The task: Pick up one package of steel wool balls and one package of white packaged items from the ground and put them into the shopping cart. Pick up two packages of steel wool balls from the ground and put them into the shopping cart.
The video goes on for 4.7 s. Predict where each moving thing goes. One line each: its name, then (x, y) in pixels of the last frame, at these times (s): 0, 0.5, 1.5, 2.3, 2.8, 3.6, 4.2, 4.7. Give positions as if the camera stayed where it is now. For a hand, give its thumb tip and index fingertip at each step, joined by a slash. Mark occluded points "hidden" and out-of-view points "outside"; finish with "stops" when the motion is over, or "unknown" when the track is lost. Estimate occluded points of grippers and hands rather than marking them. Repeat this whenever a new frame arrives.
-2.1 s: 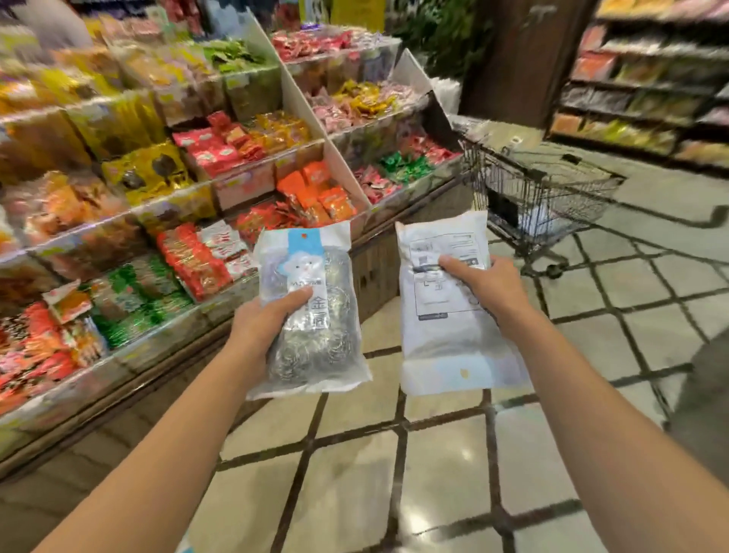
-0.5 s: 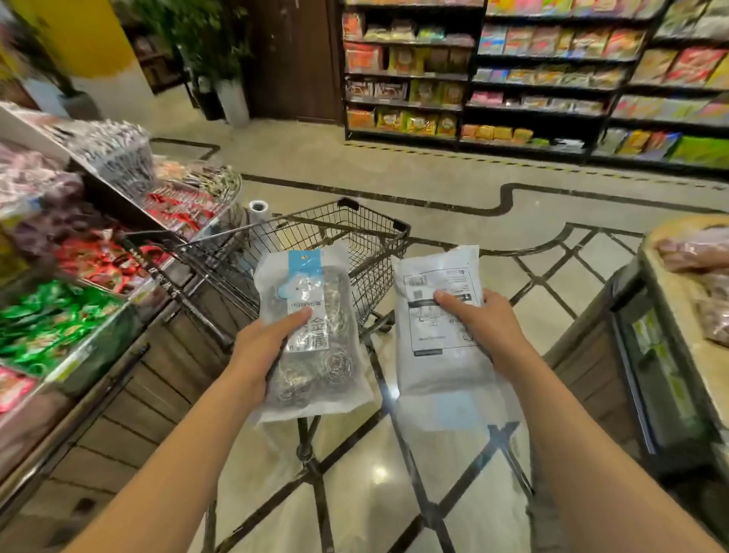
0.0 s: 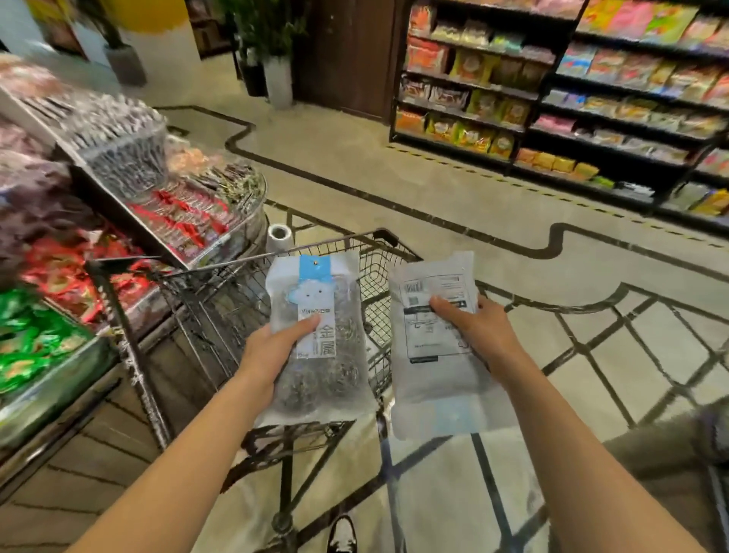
steel wool ball package: (316, 340) (286, 301) (321, 367) (321, 370) (321, 370) hidden hidden hidden
white package with printed label: (442, 345) (368, 272) (358, 344) (348, 323) (348, 323) hidden hidden hidden
left hand: (318, 320)/(314, 317) (290, 289)/(279, 294) (326, 358)/(296, 375) (309, 330)/(289, 318) (156, 323)/(101, 314) unknown
right hand: (431, 302)/(437, 302) (356, 256)/(362, 257) (343, 335)/(356, 330) (328, 310)/(325, 298) (215, 287)/(192, 264) unknown

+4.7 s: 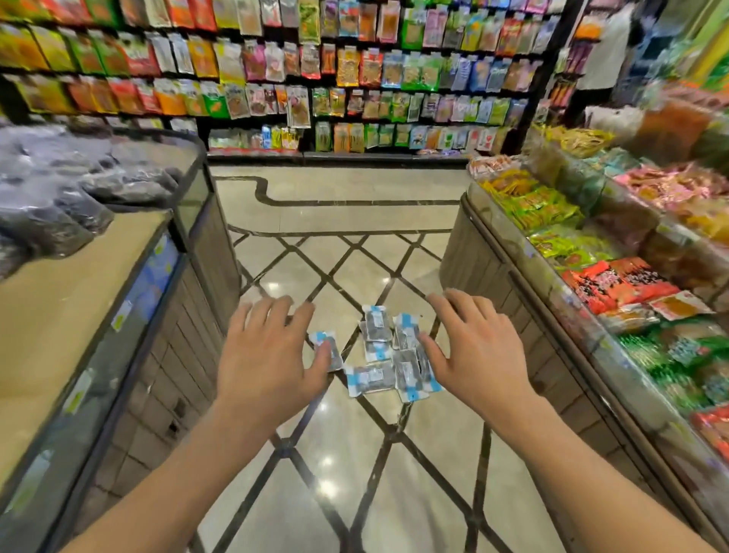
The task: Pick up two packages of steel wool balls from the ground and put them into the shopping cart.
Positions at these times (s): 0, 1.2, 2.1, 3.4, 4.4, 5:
steel wool ball package: (329, 350) (329, 350) (328, 345) (339, 264) (446, 147) (542, 284)
steel wool ball package: (371, 377) (371, 377) (367, 372) (381, 281) (485, 186) (506, 452)
left hand: (324, 342)/(301, 322) (345, 238)/(337, 233) (328, 353)/(320, 344) (342, 261)/(339, 261) (450, 137)/(452, 137) (546, 262)/(568, 275)
right hand: (423, 338)/(434, 301) (378, 246)/(385, 239) (368, 366)/(384, 375) (386, 275)/(391, 277) (502, 167)/(515, 178) (566, 417)/(595, 489)

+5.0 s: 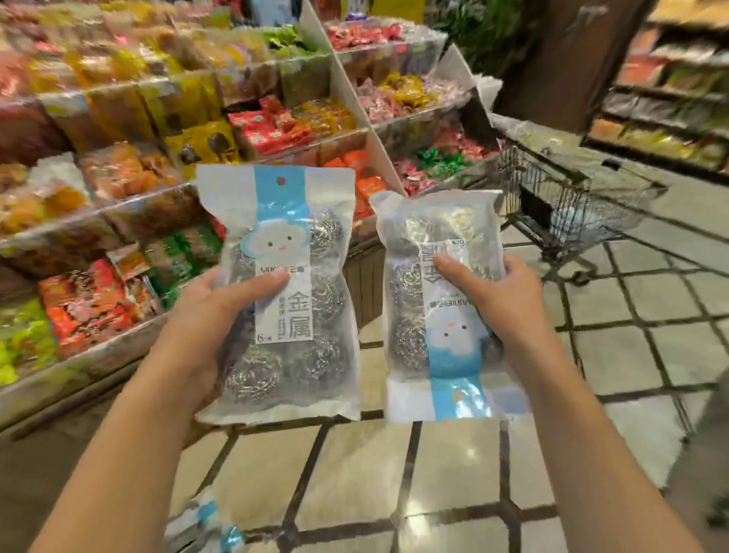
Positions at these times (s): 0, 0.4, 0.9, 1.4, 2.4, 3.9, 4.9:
steel wool ball package: (282, 294) (513, 243) (601, 199) (642, 160) (638, 123) (562, 201) (566, 201)
steel wool ball package: (447, 304) (646, 274) (706, 238) outside (695, 131) (586, 193) (585, 200)
left hand: (291, 274)/(283, 267) (521, 231)/(519, 218) (613, 186)/(606, 184) (653, 148)/(642, 149) (639, 117)/(630, 119) (564, 193)/(549, 204) (564, 198)/(549, 197)
right hand: (435, 261)/(454, 255) (661, 225)/(659, 230) (723, 191)/outside outside (695, 113)/(698, 118) (577, 187)/(578, 194) (577, 197)/(581, 196)

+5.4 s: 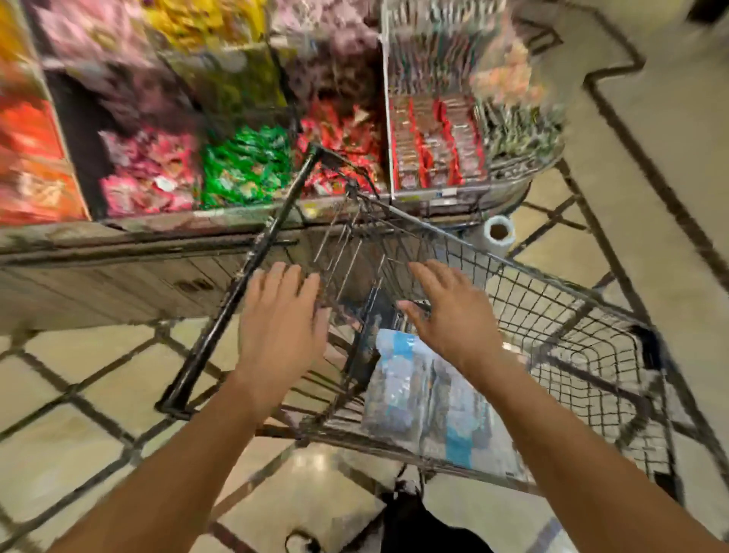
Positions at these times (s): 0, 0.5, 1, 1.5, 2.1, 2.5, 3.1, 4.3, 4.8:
left hand: (322, 309)/(309, 277) outside outside outside outside outside outside outside outside
right hand: (400, 298)/(411, 261) outside outside outside outside outside outside outside outside

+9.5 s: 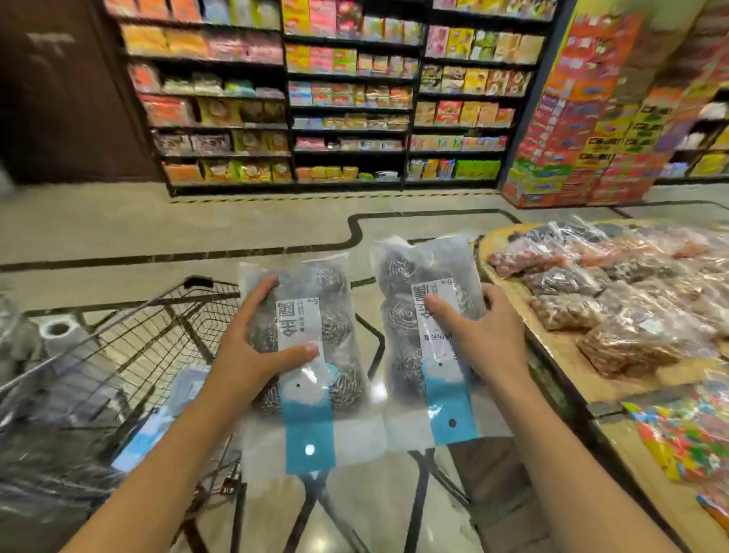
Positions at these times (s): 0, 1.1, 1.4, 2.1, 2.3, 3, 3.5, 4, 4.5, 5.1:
steel wool ball package: (305, 365) (139, 343) (121, 382) (175, 444) (174, 444) (176, 446) (176, 446) hidden hidden hidden
steel wool ball package: (435, 340) (216, 280) (179, 310) (209, 391) (210, 395) (198, 378) (198, 378) hidden hidden hidden
left hand: (315, 356)/(282, 274) (140, 335)/(79, 317) (124, 372)/(61, 365) (181, 434)/(133, 445) (180, 431)/(132, 439) (124, 420)/(86, 433) outside unknown
right hand: (425, 295)/(453, 295) (196, 264)/(211, 253) (160, 302)/(175, 287) (185, 394)/(202, 375) (189, 397)/(204, 376) (158, 380)/(139, 372) outside unknown

